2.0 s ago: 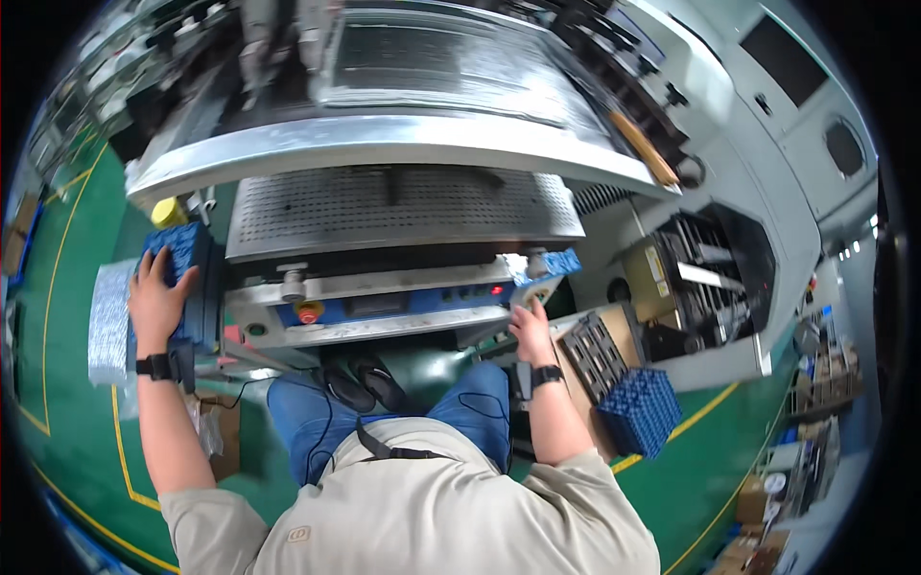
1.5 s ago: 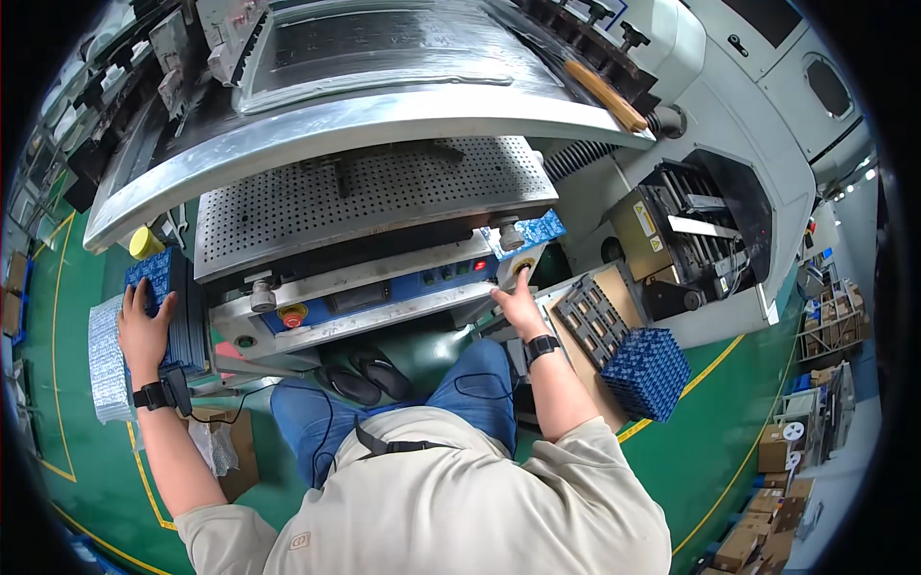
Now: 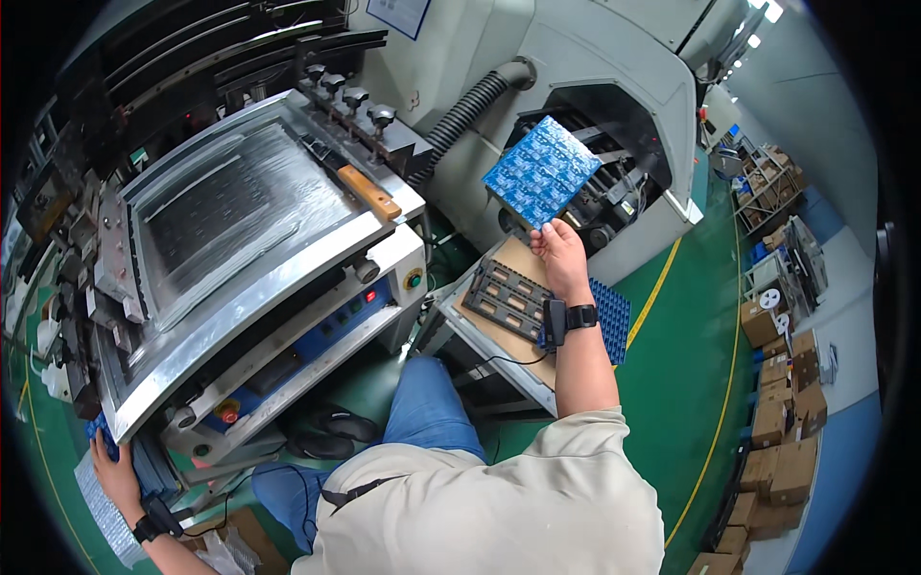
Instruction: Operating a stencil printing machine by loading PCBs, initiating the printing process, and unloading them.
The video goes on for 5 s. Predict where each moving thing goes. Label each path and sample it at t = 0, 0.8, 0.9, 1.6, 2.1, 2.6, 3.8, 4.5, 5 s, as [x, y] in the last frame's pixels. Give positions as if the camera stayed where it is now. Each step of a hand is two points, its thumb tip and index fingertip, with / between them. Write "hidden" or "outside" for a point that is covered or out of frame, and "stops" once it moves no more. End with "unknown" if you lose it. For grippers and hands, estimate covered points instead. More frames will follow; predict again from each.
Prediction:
blue PCB panel: [541, 171] [574, 172] [575, 177] [571, 176] [593, 168] stops
right hand: [544, 225]/[537, 228] [578, 211]/[574, 213] [580, 211]/[576, 212] [584, 207]/[579, 210] [587, 203]/[576, 199] [431, 415]/[373, 371] [452, 463]/[396, 414] [397, 449]/[325, 411] [362, 456]/[298, 429]

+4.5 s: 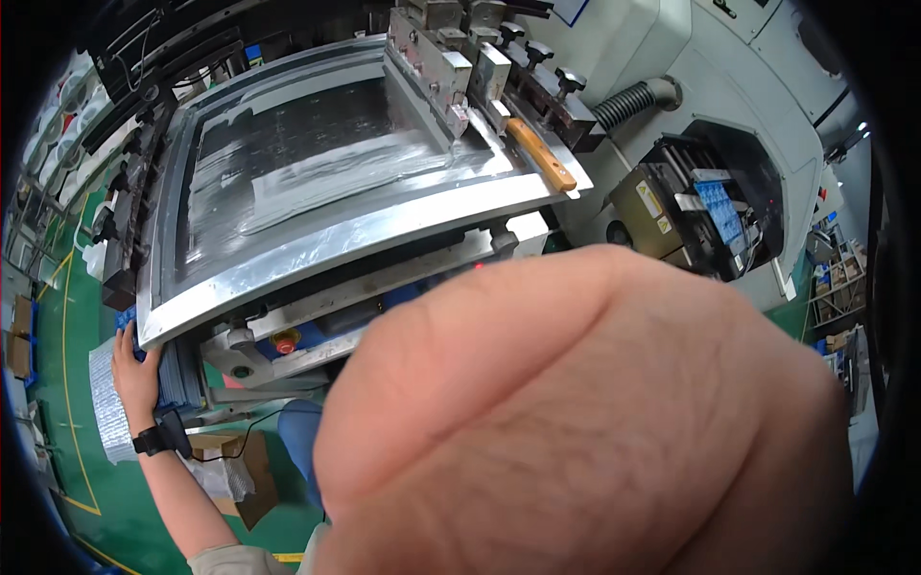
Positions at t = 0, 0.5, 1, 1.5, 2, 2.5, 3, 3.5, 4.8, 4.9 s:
left hand: [153, 347]/[127, 325] [167, 345]/[140, 334] [176, 344]/[150, 334] [183, 341]/[158, 329] [188, 342]/[164, 329] [192, 335]/[164, 324] unknown
right hand: [587, 470]/[555, 426] [535, 467]/[492, 433] [495, 457]/[449, 437] [474, 445]/[433, 434] [447, 447]/[409, 442] [416, 470]/[382, 470] [432, 483]/[402, 488] [435, 485]/[409, 494] [399, 375]/[400, 371] [399, 375]/[400, 371]

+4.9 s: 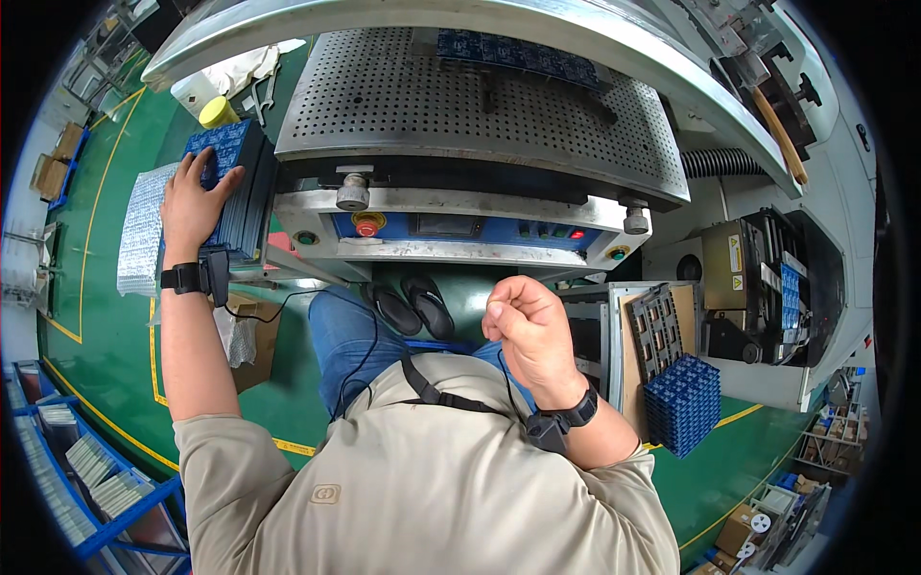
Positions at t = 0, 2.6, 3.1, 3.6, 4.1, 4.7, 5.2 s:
right hand: [489, 304]/[492, 300] [493, 318]/[490, 322] [487, 306]/[488, 308] [564, 263]/[582, 268] [625, 101]/[632, 85] [609, 99]/[615, 83] [733, 147]/[719, 138]

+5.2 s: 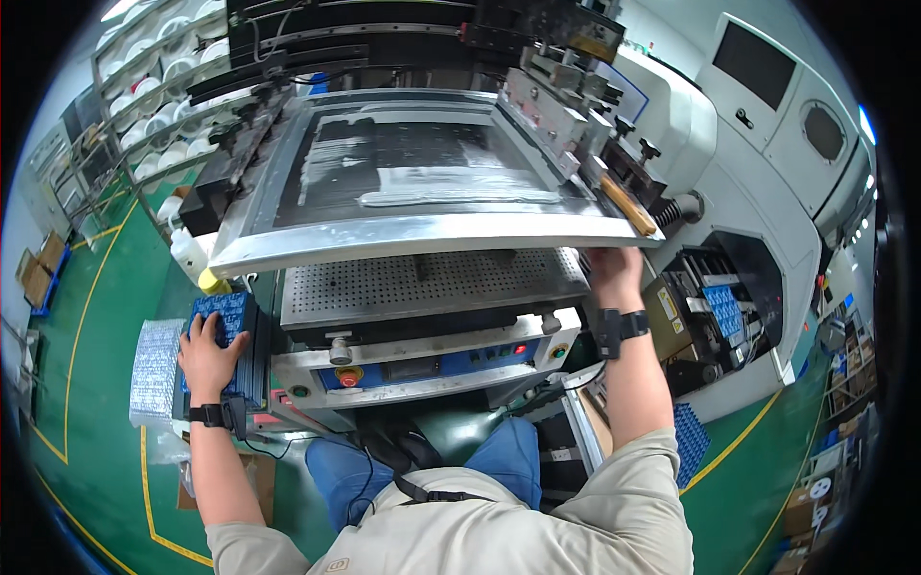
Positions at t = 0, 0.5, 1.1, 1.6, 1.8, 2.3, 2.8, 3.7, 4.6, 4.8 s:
blue PCB panel: hidden [607, 298] [589, 312] stops
blue PCB panel: [219, 328] [219, 328] [212, 346] [197, 342] [223, 304] hidden hidden hidden hidden hidden
right hand: [623, 224]/[612, 222] [638, 300]/[630, 302] [613, 311]/[607, 314] [616, 293]/[616, 304] [576, 270]/[579, 265] [507, 251]/[513, 235] [499, 258]/[503, 247] [497, 258]/[500, 241] [499, 260]/[501, 232] [498, 259]/[500, 231]

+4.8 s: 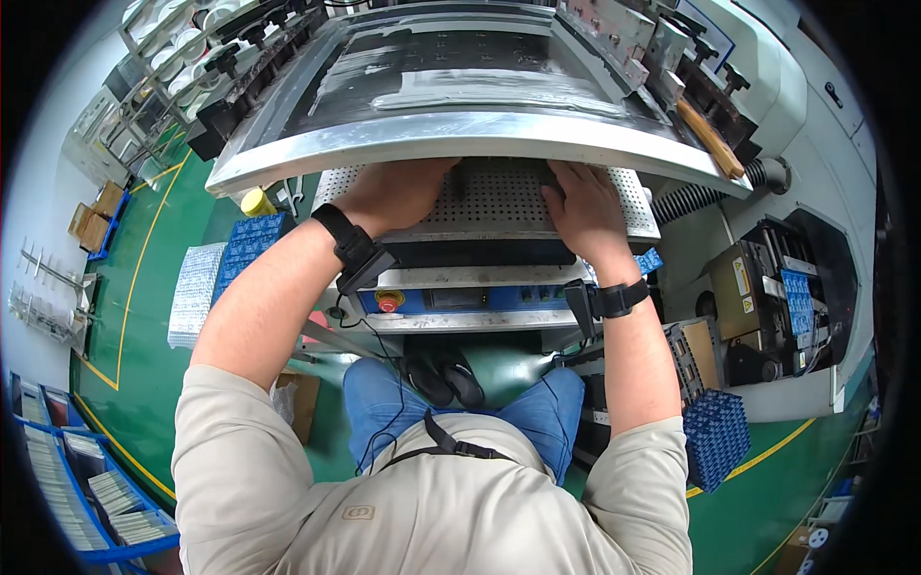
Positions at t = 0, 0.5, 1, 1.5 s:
left hand: [443, 170]/[466, 147] [319, 216]/[317, 189] [258, 250]/[246, 238] [242, 247]/[231, 238]
right hand: [550, 188]/[554, 157] [536, 367]/[531, 337] [591, 319]/[623, 310] [614, 299]/[606, 294]

